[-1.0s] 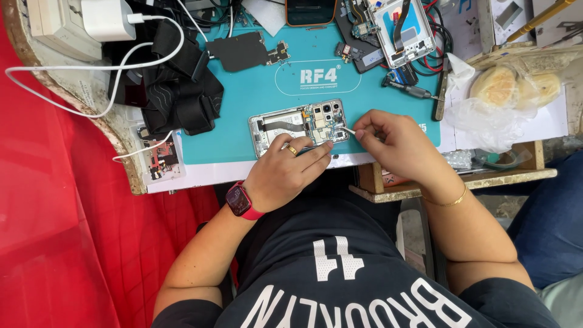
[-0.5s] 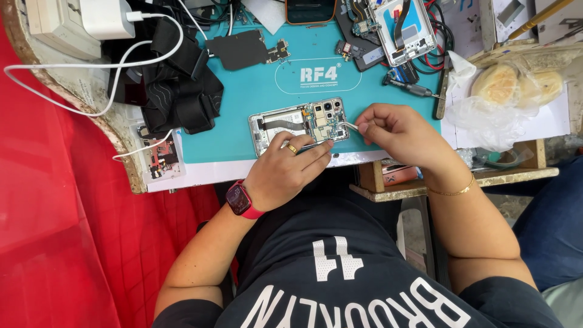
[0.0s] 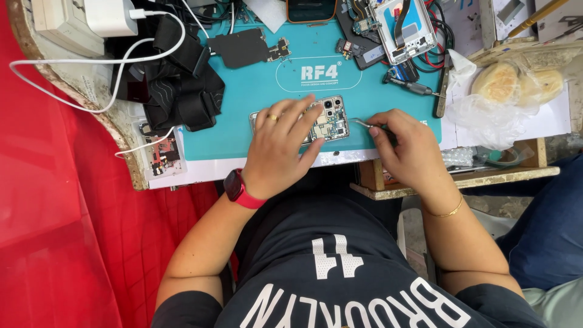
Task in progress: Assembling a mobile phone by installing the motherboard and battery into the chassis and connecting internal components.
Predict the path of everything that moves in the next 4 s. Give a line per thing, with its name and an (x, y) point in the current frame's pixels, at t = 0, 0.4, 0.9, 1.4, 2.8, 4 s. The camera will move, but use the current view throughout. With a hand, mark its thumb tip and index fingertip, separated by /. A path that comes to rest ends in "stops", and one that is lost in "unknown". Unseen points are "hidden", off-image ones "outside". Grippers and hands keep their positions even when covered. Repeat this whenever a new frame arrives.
phone motherboard with camera lenses: (329, 118) (329, 118) (325, 118) (278, 64) (234, 44) (234, 44)
metal tweezers: (370, 127) (361, 136) (362, 129) (385, 102) (385, 108) (357, 123)
left hand: (321, 140)/(326, 112) (325, 142)/(331, 95) (324, 142)/(330, 93) (299, 99)/(277, 37) (298, 150)/(306, 100) (295, 150)/(304, 100)
right hand: (373, 129)/(368, 126) (361, 134)/(355, 132) (368, 131)/(360, 129) (393, 106)/(388, 100) (393, 113)/(384, 107) (374, 124)/(367, 123)

